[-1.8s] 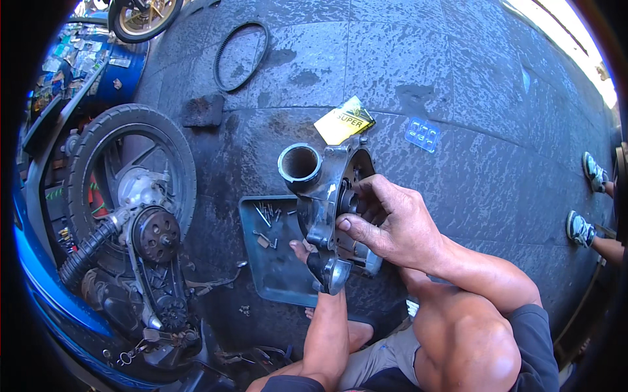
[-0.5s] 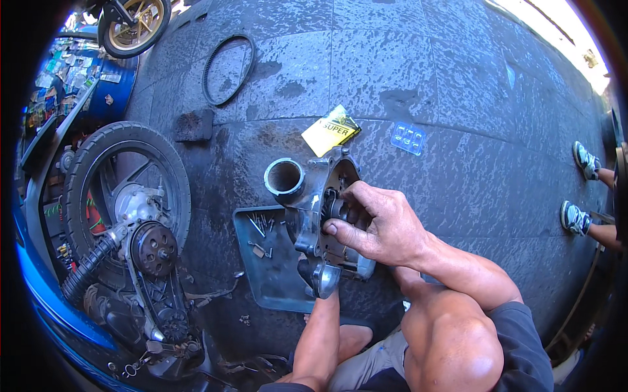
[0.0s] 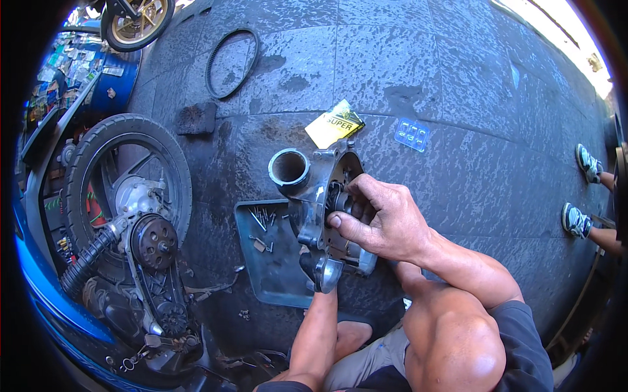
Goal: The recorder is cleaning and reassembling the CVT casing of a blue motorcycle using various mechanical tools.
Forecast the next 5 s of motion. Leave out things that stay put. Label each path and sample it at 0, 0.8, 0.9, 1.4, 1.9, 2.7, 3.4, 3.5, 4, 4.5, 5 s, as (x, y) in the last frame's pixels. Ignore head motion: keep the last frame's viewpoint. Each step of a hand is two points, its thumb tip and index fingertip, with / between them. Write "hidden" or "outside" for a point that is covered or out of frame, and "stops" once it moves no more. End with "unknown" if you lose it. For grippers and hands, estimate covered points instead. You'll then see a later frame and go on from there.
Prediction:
metal CVT casing cover: (324, 214) (327, 210) (328, 208) (329, 209) (316, 214) (338, 229) (325, 212) (324, 204) (313, 182) (333, 180) (338, 181)
left hand: (305, 241)/(324, 223) (309, 237)/(326, 219) (309, 236)/(326, 218) (305, 235)/(323, 217) (298, 240)/(319, 221) (304, 237)/(330, 217) (293, 240)/(317, 217) (293, 238)/(313, 213) (296, 218)/(306, 193) (297, 218)/(318, 200) (285, 227)/(322, 193)
right hand: (338, 220)/(350, 196) (339, 215)/(359, 202) (339, 216)/(358, 202) (340, 215)/(357, 200) (339, 221)/(347, 195) (365, 224)/(365, 198) (375, 200)/(371, 190) (378, 186)/(375, 174) (352, 165)/(348, 173) (372, 160)/(377, 141) (354, 164)/(353, 155)

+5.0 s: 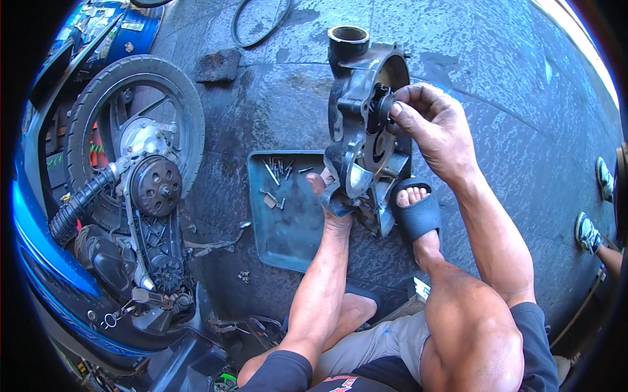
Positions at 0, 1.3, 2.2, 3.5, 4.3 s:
metal CVT casing cover: (368, 132) (363, 131) (401, 108) (399, 98) (399, 98)
left hand: (305, 173)/(348, 145) (323, 151)/(335, 144) (359, 90)/(383, 95) (183, 378)/(193, 379) (69, 111)/(90, 133)
right hand: (395, 105)/(392, 99) (404, 106)/(398, 108) (428, 103)/(432, 113) unknown

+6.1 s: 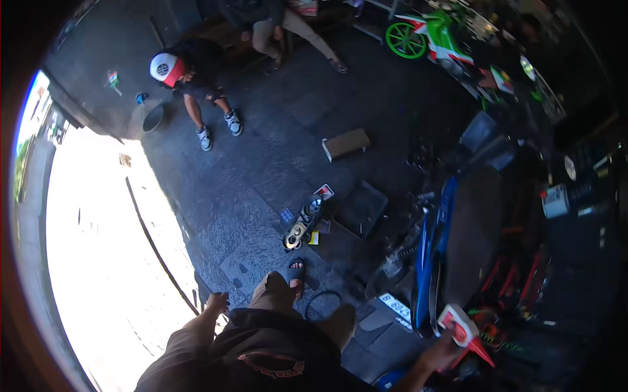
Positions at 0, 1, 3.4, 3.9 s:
small white oil bottle with red nozzle: (462, 329) (260, 136) (273, 202) (273, 202)
left hand: (228, 294)/(228, 299) (383, 202)/(384, 197) (325, 224)/(328, 228) (318, 221)/(322, 231)
right hand: (453, 323)/(463, 319) (272, 137)/(263, 138) (278, 203)/(268, 204) (276, 203)/(269, 203)

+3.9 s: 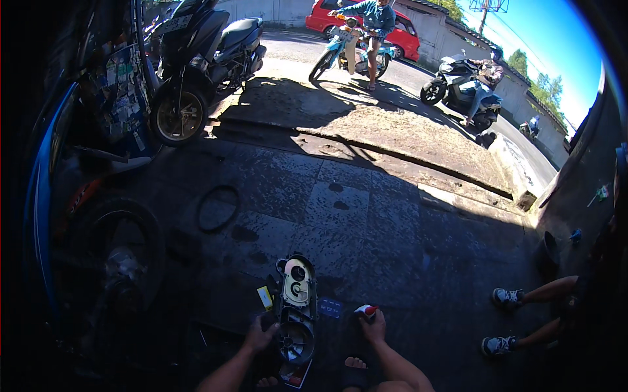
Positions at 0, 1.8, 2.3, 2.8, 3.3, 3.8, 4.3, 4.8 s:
small white oil bottle with red nozzle: (366, 312) (350, 310) (331, 312) (319, 300) (316, 298) (316, 298) (321, 303) (321, 302)
left hand: (277, 325)/(264, 314) (285, 326)/(270, 312) (290, 323)/(273, 311) (298, 324)/(278, 312) (298, 324)/(278, 313) (298, 324)/(278, 312) (293, 323)/(276, 312) (288, 324)/(272, 314)
right hand: (360, 317)/(371, 310) (344, 319)/(352, 308) (332, 324)/(337, 313) (318, 305)/(326, 302) (316, 302)/(324, 302) (315, 304)/(324, 303) (320, 307)/(328, 306) (320, 305)/(329, 304)

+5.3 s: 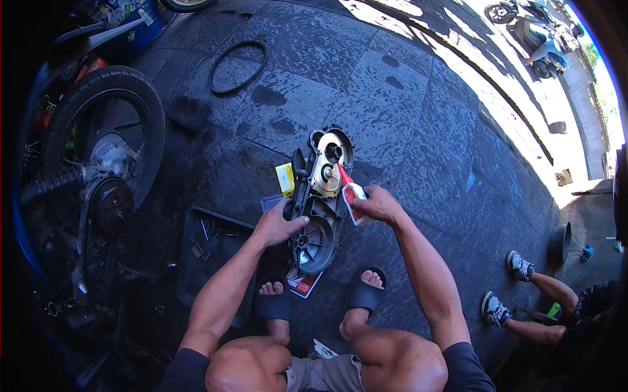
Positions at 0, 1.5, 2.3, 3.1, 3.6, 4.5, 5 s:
metal CVT casing cover: (319, 201) (318, 174) (329, 242) (315, 239) stops
small white oil bottle with red nozzle: (353, 198) (414, 198) stops
left hand: (307, 220)/(288, 200) (325, 224)/(288, 196) (316, 283)/(287, 256) (271, 252)/(275, 259) (272, 248)/(276, 250) (283, 243)/(287, 245) (275, 253)/(279, 253)
right hand: (354, 202)/(362, 201) (303, 200)/(346, 157) (329, 250)/(354, 225) (306, 270)/(336, 237) (299, 269)/(324, 237) (305, 264)/(325, 236) (304, 262)/(324, 234)

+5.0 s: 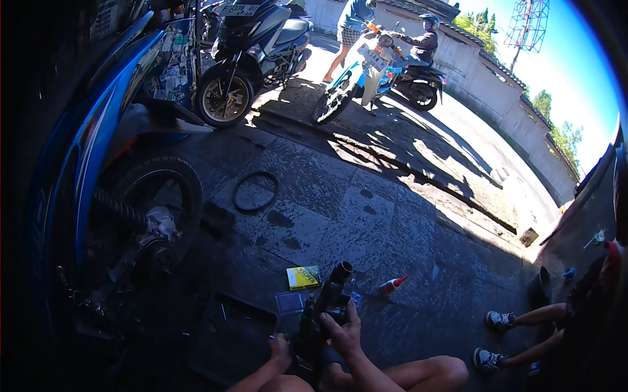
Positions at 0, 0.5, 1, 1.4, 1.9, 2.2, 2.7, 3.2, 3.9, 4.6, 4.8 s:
metal CVT casing cover: (324, 314) (321, 312) (321, 314) (320, 313) (319, 309) (315, 313) (317, 311) (318, 311) (316, 310) (306, 294) (311, 290)
left hand: (284, 334)/(287, 335) (284, 334)/(286, 334) (286, 334)/(287, 333) (286, 336)/(287, 334) (286, 332)/(287, 330) (270, 332)/(269, 332) (282, 326)/(289, 329) (283, 324)/(286, 327) (287, 288)/(285, 287) (304, 271)/(306, 277) (312, 269)/(314, 273)
right hand: (323, 315)/(334, 300) (322, 316)/(332, 300) (322, 315)/(331, 300) (320, 314)/(330, 298) (315, 310)/(326, 294) (313, 308)/(325, 291) (317, 308)/(328, 293) (315, 311)/(326, 294) (313, 313)/(325, 288) (344, 337)/(344, 329) (350, 341)/(350, 334)

